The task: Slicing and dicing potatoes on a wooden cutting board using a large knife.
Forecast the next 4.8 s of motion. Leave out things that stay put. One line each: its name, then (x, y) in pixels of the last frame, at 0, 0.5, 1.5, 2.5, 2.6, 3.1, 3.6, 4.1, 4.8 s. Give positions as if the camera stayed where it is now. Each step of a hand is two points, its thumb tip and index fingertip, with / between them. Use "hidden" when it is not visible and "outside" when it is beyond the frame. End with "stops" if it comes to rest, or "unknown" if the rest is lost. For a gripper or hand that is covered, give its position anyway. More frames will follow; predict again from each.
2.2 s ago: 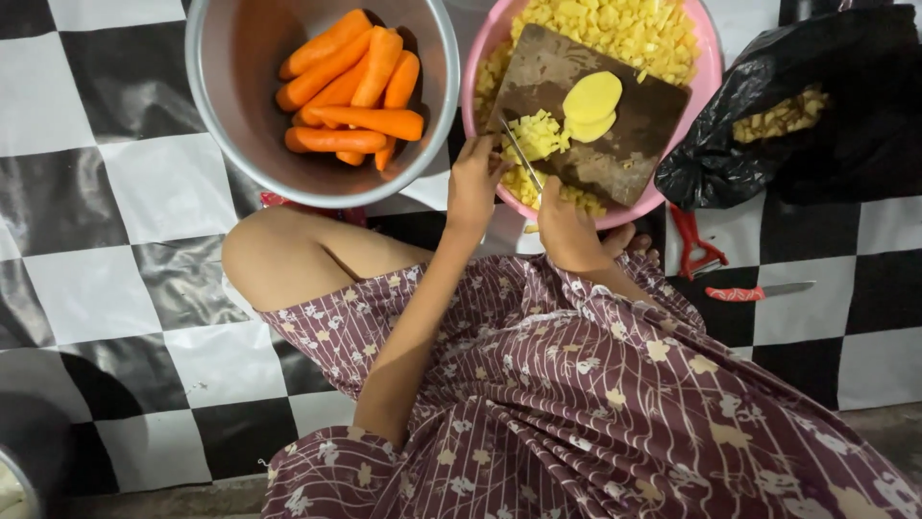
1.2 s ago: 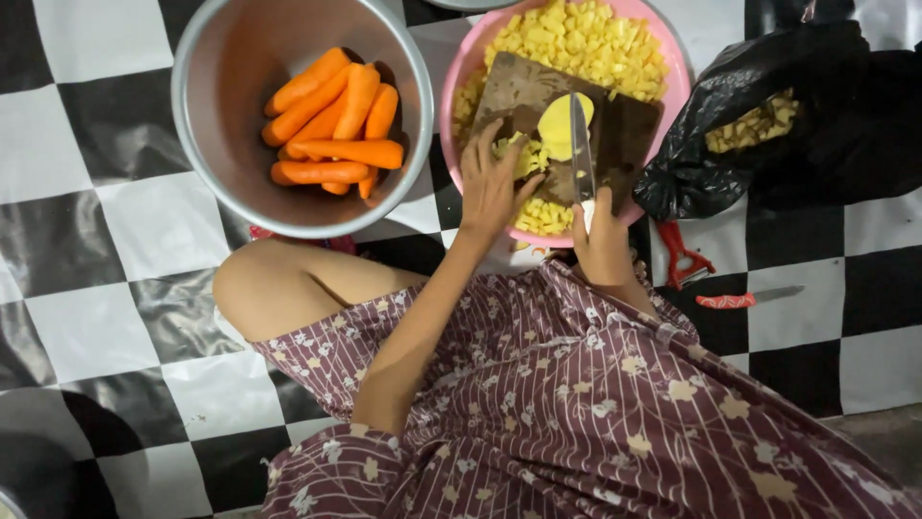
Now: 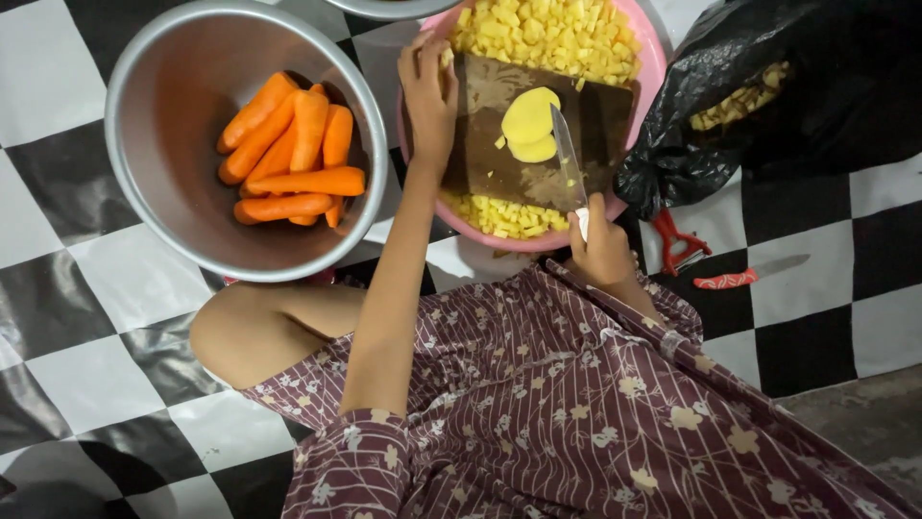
large white-handled knife: (571, 170) (566, 172) (562, 181) (609, 166) (600, 166) (575, 172) (524, 179) (527, 178) (519, 171)
larger potato slice: (529, 114) (529, 114) (529, 114) (553, 116) (553, 114) (467, 152) (495, 159) stops
left hand: (451, 67)/(444, 39) (444, 55)/(445, 40) (450, 82)/(413, 51) (553, 136)/(554, 87) (549, 122)/(555, 89) (453, 160)/(443, 135) (504, 190)/(473, 137) (486, 183)/(476, 144) (485, 182)/(477, 145)
right hand: (575, 220)/(590, 197) (573, 223)/(587, 199) (572, 230)/(586, 204) (597, 218)/(625, 194) (593, 219)/(618, 195) (571, 224)/(588, 200) (553, 230)/(552, 200) (556, 218)/(553, 212) (550, 227)/(554, 200)

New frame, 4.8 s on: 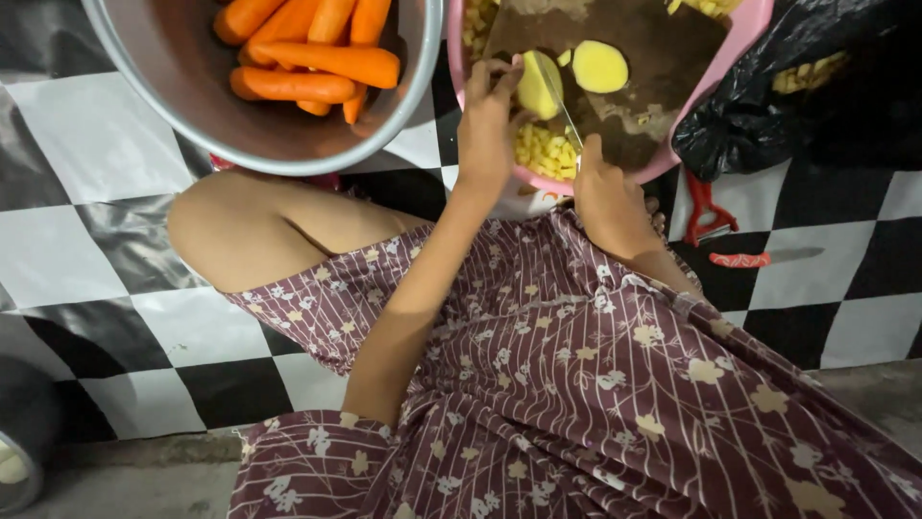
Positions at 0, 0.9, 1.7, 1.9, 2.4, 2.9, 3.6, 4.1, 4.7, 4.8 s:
large white-handled knife: (562, 110) (557, 109) (549, 102) (545, 94) (545, 97) (540, 93) (564, 82) (641, 68) (594, 105) (587, 114)
left hand: (517, 116)/(520, 67) (518, 112)/(518, 69) (515, 113)/(518, 71) (516, 112)/(514, 67) (515, 113)/(517, 74) (518, 109)/(515, 83) (500, 115)/(511, 89) (549, 67)/(563, 65) (526, 110)/(538, 52) (544, 102)/(528, 43)
right hand: (583, 181)/(593, 152) (573, 178)/(589, 147) (567, 154)/(576, 135) (563, 156)/(575, 127) (564, 163)/(570, 144) (558, 159)/(571, 133) (566, 147)/(585, 120) (619, 140)/(642, 122) (598, 167)/(618, 150) (592, 180)/(612, 162)

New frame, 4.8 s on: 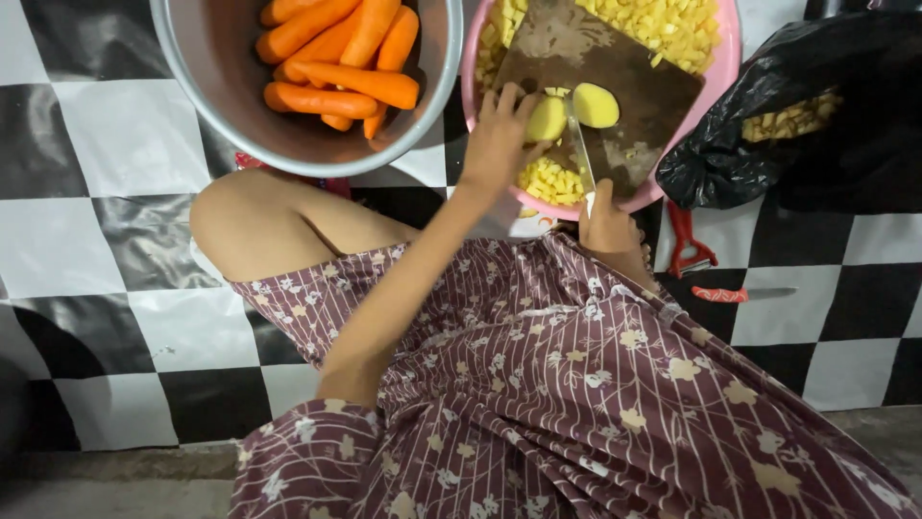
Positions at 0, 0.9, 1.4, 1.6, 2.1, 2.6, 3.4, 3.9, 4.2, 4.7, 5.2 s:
large white-handled knife: (581, 151) (573, 149) (568, 140) (562, 136) (555, 132) (553, 133) (541, 129) (537, 123) (547, 128) (550, 126) (630, 115)
larger potato slice: (546, 120) (548, 120) (546, 121) (544, 120) (545, 116) (546, 117) (546, 120) (548, 113) (542, 114) (535, 111) (544, 97)
left hand: (543, 139)/(532, 88) (549, 149)/(534, 114) (542, 148)/(533, 114) (543, 145)/(533, 113) (540, 146)/(525, 121) (536, 144)/(522, 129) (529, 146)/(516, 137) (525, 142)/(518, 132) (523, 142)/(516, 129) (542, 130)/(533, 119) (584, 125)/(573, 77)
right hand: (583, 209)/(602, 194) (581, 205)/(592, 180) (586, 199)/(594, 173) (574, 187)/(578, 169) (566, 188)/(572, 166) (558, 184)/(570, 164) (550, 184)/(566, 161) (544, 178)/(555, 160) (549, 182)/(566, 162) (549, 182)/(567, 162) (599, 170)/(634, 151)

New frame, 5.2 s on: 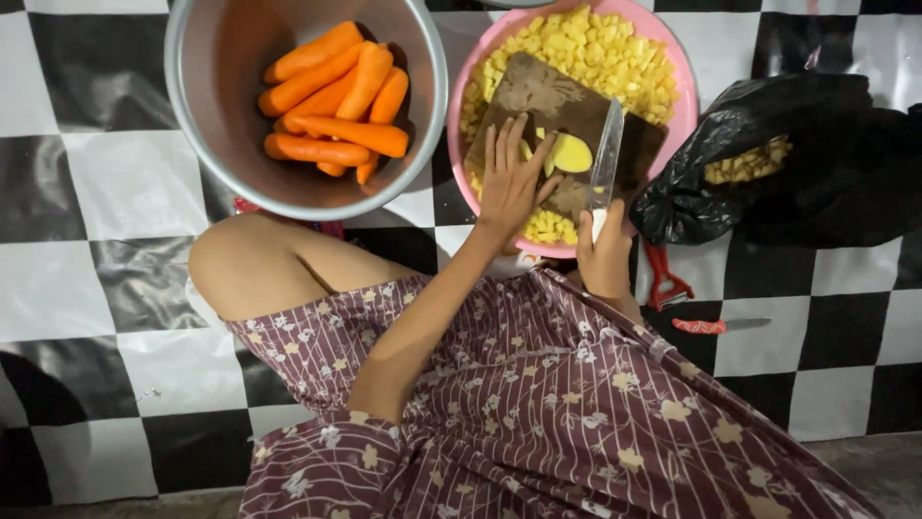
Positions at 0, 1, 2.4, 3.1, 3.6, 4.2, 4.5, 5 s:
large white-handled knife: (605, 167) (616, 180) (576, 192) (590, 193) (596, 192) (531, 173) (538, 178) (536, 159)
smaller potato slice: (571, 153) (571, 153) (571, 153) (571, 153) (528, 133) (505, 147) stops
left hand: (564, 176)/(552, 135) (536, 46)/(538, 38) (459, 151)/(478, 108) (506, 140)/(523, 115) (532, 142)/(523, 134) (509, 155)/(494, 146) (517, 156)/(502, 147) (516, 154)/(502, 145)
right hand: (580, 216)/(610, 199) (599, 226)/(620, 213) (569, 238)/(591, 218) (577, 237)/(601, 221) (580, 236)/(603, 222) (546, 228)/(547, 206) (552, 236)/(552, 219) (549, 222)/(557, 191)

